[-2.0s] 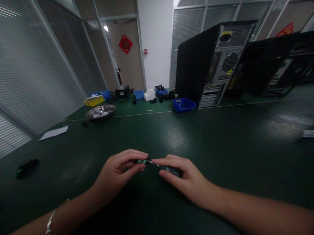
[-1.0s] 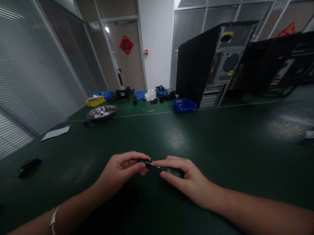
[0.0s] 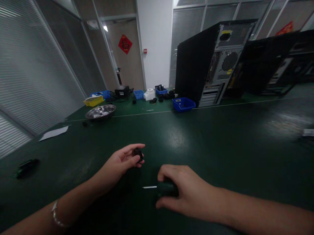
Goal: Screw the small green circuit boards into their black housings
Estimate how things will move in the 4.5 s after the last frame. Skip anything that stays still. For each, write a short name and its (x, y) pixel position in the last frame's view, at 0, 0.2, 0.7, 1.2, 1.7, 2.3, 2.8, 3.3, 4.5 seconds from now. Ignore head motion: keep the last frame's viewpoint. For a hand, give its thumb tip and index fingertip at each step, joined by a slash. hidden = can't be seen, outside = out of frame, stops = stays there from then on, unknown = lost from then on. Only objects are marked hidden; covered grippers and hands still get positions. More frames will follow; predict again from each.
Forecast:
green-handled screwdriver: (163, 188) (164, 202) (167, 191) (165, 200) (168, 186) (166, 194) (166, 194) (167, 168) (167, 172)
small black housing: (138, 155) (140, 155) (152, 178) (154, 179) (144, 158) (88, 132) (100, 131) (142, 155) (144, 163)
small green circuit board: hidden hidden hidden hidden hidden hidden hidden (141, 155) (141, 162)
left hand: (142, 156)/(145, 147) (142, 155)/(144, 146) (155, 187)/(157, 169) (158, 196)/(160, 175) (143, 159)/(146, 147) (85, 131)/(89, 127) (100, 133)/(103, 126) (140, 152)/(146, 149) (146, 164)/(150, 160)
right hand: (159, 209)/(162, 189) (161, 223)/(159, 197) (163, 193)/(159, 184) (163, 200)/(156, 189) (160, 192)/(152, 171) (160, 206)/(152, 193) (159, 206)/(152, 192) (162, 172)/(151, 158) (161, 176)/(148, 162)

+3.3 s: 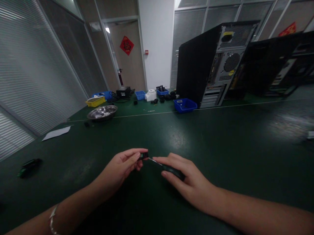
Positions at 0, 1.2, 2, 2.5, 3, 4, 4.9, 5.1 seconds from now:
small black housing: (143, 156) (146, 164) (145, 161) (141, 158) (147, 161) (144, 167) stops
small green circuit board: (142, 156) (143, 164) (143, 161) (140, 157) (140, 160) (142, 167) stops
left hand: (142, 154)/(147, 150) (147, 165)/(152, 162) (146, 164)/(145, 159) (144, 160)/(144, 153) (147, 162)/(152, 157) (147, 169)/(155, 164) (146, 169)/(156, 162) (147, 170)/(156, 165)
right hand: (164, 173)/(153, 159) (163, 177)/(150, 163) (162, 178)/(150, 165) (162, 177)/(150, 164) (164, 172)/(153, 161) (163, 179)/(151, 168) stops

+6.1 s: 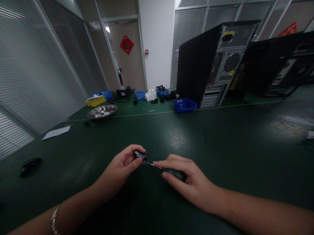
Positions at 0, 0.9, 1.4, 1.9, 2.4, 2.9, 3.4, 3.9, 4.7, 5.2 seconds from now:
green-handled screwdriver: (169, 172) (169, 172) (168, 173) (171, 169) (171, 167) (171, 166) (171, 167) (164, 199) (171, 167) (173, 164)
small black housing: (141, 156) (145, 164) (146, 165) (143, 161) (143, 189) (145, 187) (146, 186) (139, 162) (146, 167) (153, 164)
small green circuit board: (140, 157) (143, 165) (144, 163) (145, 161) (149, 173) (154, 185) (160, 199) (159, 188) (159, 172) (160, 168)
left hand: (144, 158)/(145, 152) (144, 167)/(156, 159) (145, 164)/(154, 163) (144, 161)/(151, 161) (158, 215)/(150, 195) (159, 210)/(147, 194) (155, 201)/(147, 185) (145, 158)/(145, 157) (148, 165)/(151, 161) (153, 169)/(151, 165)
right hand: (163, 174)/(151, 165) (163, 174)/(151, 163) (163, 176)/(151, 166) (165, 171)/(153, 162) (165, 169)/(154, 159) (165, 169)/(155, 161) (165, 170)/(155, 164) (162, 214)/(153, 200) (162, 173)/(160, 170) (163, 171)/(161, 166)

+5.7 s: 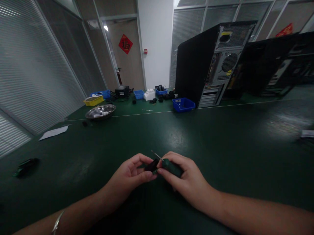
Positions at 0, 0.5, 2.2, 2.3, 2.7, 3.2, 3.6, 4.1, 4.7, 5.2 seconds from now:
small black housing: (152, 166) (152, 167) (74, 130) (70, 132) (74, 132) (79, 132) (144, 160) (150, 172) (143, 159) (143, 161)
small green circuit board: (156, 171) (155, 173) hidden hidden hidden hidden (144, 159) (150, 172) (143, 157) (143, 161)
left hand: (156, 174)/(156, 166) (156, 178)/(152, 169) (80, 125)/(82, 123) (75, 123)/(77, 122) unknown
right hand: (160, 170)/(159, 172) (158, 173)/(158, 174) (161, 176)/(156, 171) (161, 176)/(156, 171) (161, 176)/(157, 172) (161, 177)/(156, 173) (160, 170)/(157, 167) (158, 175)/(155, 170) (159, 171)/(149, 159) (159, 171)/(148, 161)

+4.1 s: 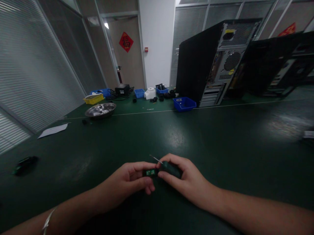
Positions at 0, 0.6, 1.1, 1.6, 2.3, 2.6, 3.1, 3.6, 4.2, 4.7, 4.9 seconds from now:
small black housing: (150, 172) (144, 158) (144, 161) (144, 163) (143, 158) (138, 153) (139, 155) (141, 164) (143, 162) (143, 160) (143, 158)
small green circuit board: (150, 172) (143, 157) (143, 160) (144, 164) (144, 163) (142, 159) (138, 154) (141, 160) (144, 163) (143, 161) (141, 159)
left hand: (154, 179)/(161, 168) (143, 156)/(147, 153) (146, 163)/(149, 158) (147, 162)/(150, 159) (146, 160)/(145, 155) (143, 157)/(143, 150) (138, 154)/(146, 146) (141, 154)/(148, 162) (145, 161)/(151, 158) (143, 160)/(149, 157) (140, 158)/(148, 154)
right hand: (159, 175)/(156, 170) (160, 171)/(149, 159) (160, 172)/(148, 160) (160, 174)/(148, 163) (159, 175)/(147, 162) (160, 173)/(149, 161) stops

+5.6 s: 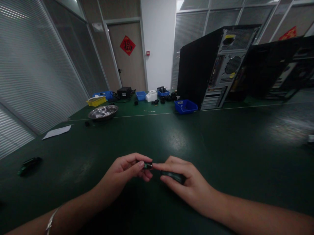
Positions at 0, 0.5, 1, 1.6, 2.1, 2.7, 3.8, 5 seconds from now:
green-handled screwdriver: (169, 174) (168, 175) (169, 175) (172, 167) (167, 189) (166, 189) (167, 173) (168, 180)
small black housing: (146, 165) (146, 164) (147, 165) (159, 196) (143, 166) (146, 167) (151, 179) (154, 186)
small green circuit board: (146, 166) (145, 164) (147, 166) (162, 211) (162, 211) hidden (155, 181) (157, 189)
left hand: (146, 163)/(153, 163) (146, 162)/(152, 161) (147, 163)/(153, 162) (159, 218)/(163, 202) (148, 171)/(151, 165) (150, 173)/(151, 165) (158, 193)/(160, 180) (158, 179)/(157, 167)
right hand: (162, 178)/(150, 165) (162, 178)/(150, 165) (162, 178)/(151, 168) (165, 168)/(158, 161) (162, 200)/(158, 197) (162, 202)/(161, 200) (157, 184)/(159, 183) (161, 190)/(155, 181)

